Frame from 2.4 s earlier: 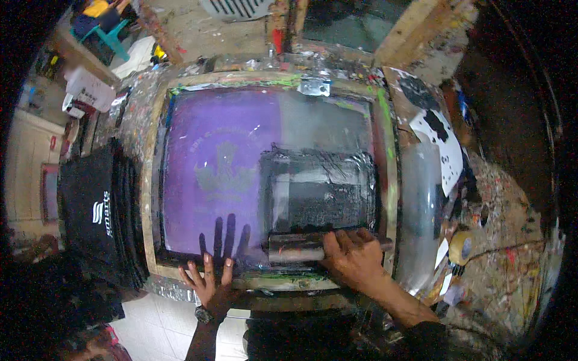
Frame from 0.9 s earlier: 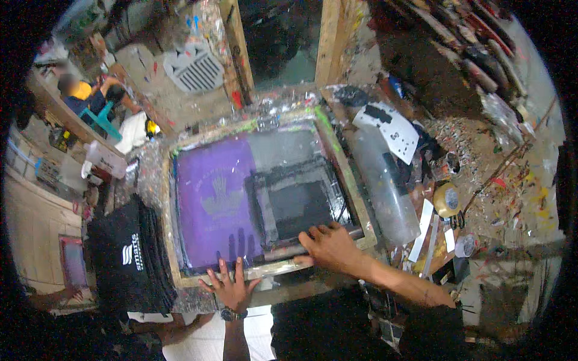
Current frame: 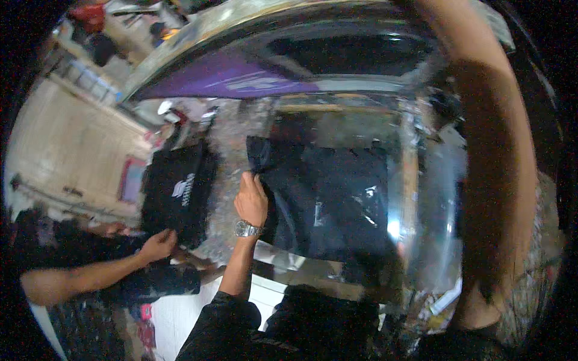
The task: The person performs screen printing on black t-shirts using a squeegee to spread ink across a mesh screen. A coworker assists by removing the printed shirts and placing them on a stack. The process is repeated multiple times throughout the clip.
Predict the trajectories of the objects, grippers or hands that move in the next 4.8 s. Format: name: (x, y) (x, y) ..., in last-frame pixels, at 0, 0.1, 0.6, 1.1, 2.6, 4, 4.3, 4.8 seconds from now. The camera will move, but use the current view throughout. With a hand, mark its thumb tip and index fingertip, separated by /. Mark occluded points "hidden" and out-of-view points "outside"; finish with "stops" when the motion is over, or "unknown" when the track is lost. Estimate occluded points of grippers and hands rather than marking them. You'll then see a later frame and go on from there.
wooden screen printing frame with purple mesh: (307, 59) (291, 42) (352, 18) (356, 9) (277, 50) (294, 48) (275, 38) (305, 171)
wooden squeegee: (375, 75) (378, 47) outside hidden hidden hidden hidden (323, 239)
clear plastic alignment sheet: (433, 212) (433, 212) (433, 212) hidden (381, 196) (345, 210) (367, 202) (425, 213)
black fabric piece with logo: (323, 199) (299, 192) (183, 180) (183, 180) hidden hidden hidden hidden
black fabric piece with logo: (174, 191) (174, 191) (174, 191) (174, 191) (306, 207) (303, 202) (305, 193) (305, 193)
left hand: (258, 173)/(251, 174) (230, 169)/(221, 170) (263, 208)/(257, 200) (365, 240)/(365, 228) (320, 261)/(318, 237) (290, 255)/(291, 229) (352, 252)/(354, 231) (239, 234)/(242, 230)
right hand: outside outside outside outside outside outside outside (298, 254)/(316, 238)

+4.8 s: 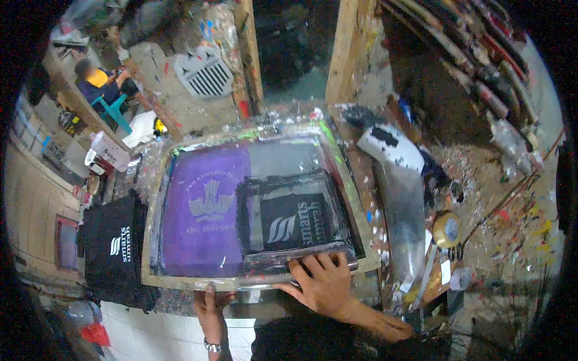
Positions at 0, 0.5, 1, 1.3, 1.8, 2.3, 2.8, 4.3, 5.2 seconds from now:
wooden screen printing frame with purple mesh: (257, 206) (254, 211) (253, 212) (251, 212) (253, 213) (255, 212) (237, 210) (226, 65) (219, 76)
wooden squeegee: (300, 263) (296, 266) (305, 269) (291, 202) (288, 182) (301, 266) (297, 257) outside outside
left hand: (207, 286)/(205, 282) (224, 292)/(223, 293) (229, 288)/(228, 288) (227, 287)/(227, 288) (227, 288)/(228, 291) (224, 292)/(224, 294) (177, 290)/(191, 285) (226, 243)/(216, 240) (151, 247)/(149, 250)
right hand: (280, 285)/(294, 263) (286, 286)/(291, 263) (305, 274)/(300, 265) (290, 210)/(285, 198) (275, 190)/(282, 171) (300, 274)/(302, 257) (272, 270)/(305, 251) outside outside

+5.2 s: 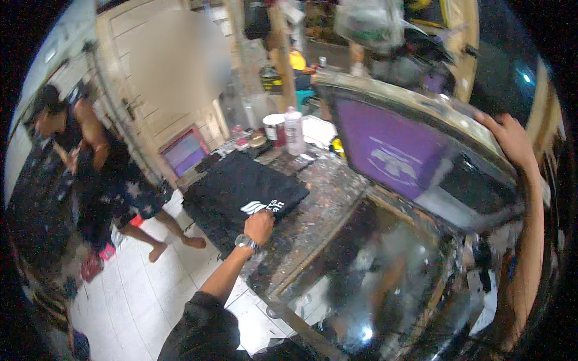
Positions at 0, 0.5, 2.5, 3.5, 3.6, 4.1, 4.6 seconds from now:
wooden screen printing frame with purple mesh: (424, 158) (429, 155) hidden (367, 264) stops
wooden squeegee: (479, 115) (463, 103) hidden (361, 326) (358, 325) (370, 321) (405, 264)
clear plastic alignment sheet: (446, 322) (446, 322) (385, 300) (446, 314) stops
black fabric piece with logo: (244, 194) (360, 283) (346, 290) (369, 280) (369, 280) (369, 280) hidden
left hand: (274, 221)/(269, 221) (373, 334)/(391, 318) (318, 321)/(326, 300) (298, 292)/(293, 294) stops
right hand: (480, 113)/(496, 129) (447, 101)/(470, 117) unknown

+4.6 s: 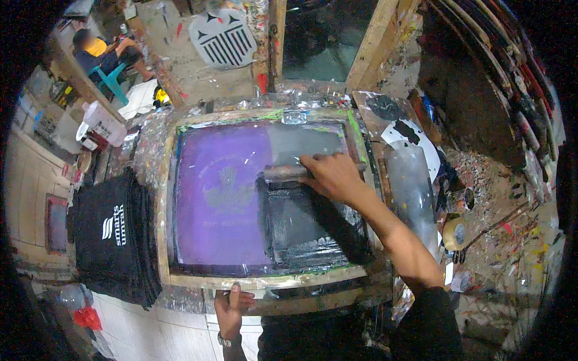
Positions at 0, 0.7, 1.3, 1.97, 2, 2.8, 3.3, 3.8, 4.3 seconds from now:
wooden screen printing frame with purple mesh: (268, 199) (277, 198) (302, 173) (263, 57) (271, 53) (240, 44) (258, 39) (259, 40) (267, 43)
wooden squeegee: (314, 172) (324, 261) (363, 92) outside outside outside outside outside hidden
black fabric piece with logo: hidden hidden (282, 225) (122, 252) (115, 254) (115, 254) (115, 254) (115, 254) hidden
black fabric piece with logo: (107, 230) (107, 230) (107, 230) hidden hidden hidden hidden (110, 232) (254, 236)
left hand: (233, 284)/(232, 284) (229, 282)/(234, 285) (211, 207)/(184, 203) (78, 232)/(65, 226) (99, 228)/(87, 222) (249, 265)/(229, 253) (248, 263)/(229, 250) (132, 240)/(127, 242) (317, 268)/(312, 238)
right hand: (307, 186)/(312, 171) (316, 274)/(322, 253) (319, 115)/(382, 88) outside outside outside outside outside outside

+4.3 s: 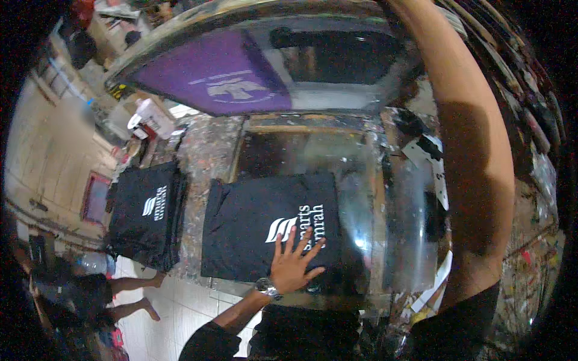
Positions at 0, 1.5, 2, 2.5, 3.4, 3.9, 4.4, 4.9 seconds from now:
wooden screen printing frame with purple mesh: (275, 63) hidden hidden hidden (288, 201) (287, 197) (284, 196) (278, 195)
wooden squeegee: hidden hidden hidden hidden (319, 269) (327, 238) (331, 214) (327, 190)
clear plastic alignment sheet: (406, 239) (328, 226) (331, 227) (330, 227) (402, 218) stops
black fabric piece with logo: (269, 230) (288, 226) (289, 227) (289, 225) (295, 215) (295, 215) hidden hidden
left hand: (321, 268)/(321, 239) (286, 278)/(282, 254) (279, 276)/(275, 259) (287, 272)/(282, 255) (242, 270)/(243, 273) (244, 265)/(249, 274) stops

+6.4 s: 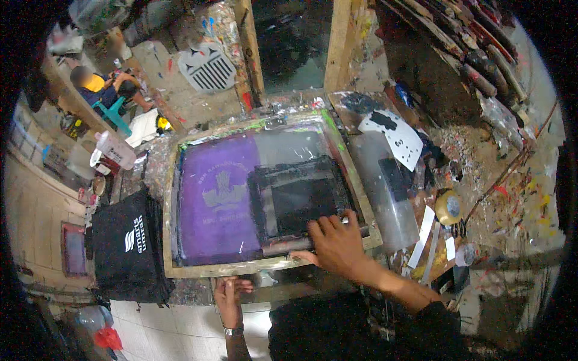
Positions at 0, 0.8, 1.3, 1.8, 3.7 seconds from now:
wooden screen printing frame with purple mesh: (266, 194) (249, 75) (234, 71) (237, 59) (257, 70)
wooden squeegee: (314, 241) (243, 10) outside outside hidden
clear plastic alignment sheet: (384, 190) (384, 190) hidden hidden (317, 212)
black fabric piece with logo: hidden (241, 214) (135, 240) (135, 240) hidden
black fabric piece with logo: (125, 244) (125, 244) hidden hidden (272, 222)
left hand: (227, 278)/(235, 276) (180, 203)/(173, 203) (195, 240)/(182, 232) (258, 248)/(245, 240) (285, 267)/(276, 242)
right hand: (296, 251)/(317, 232) outside/(311, 10) outside outside outside

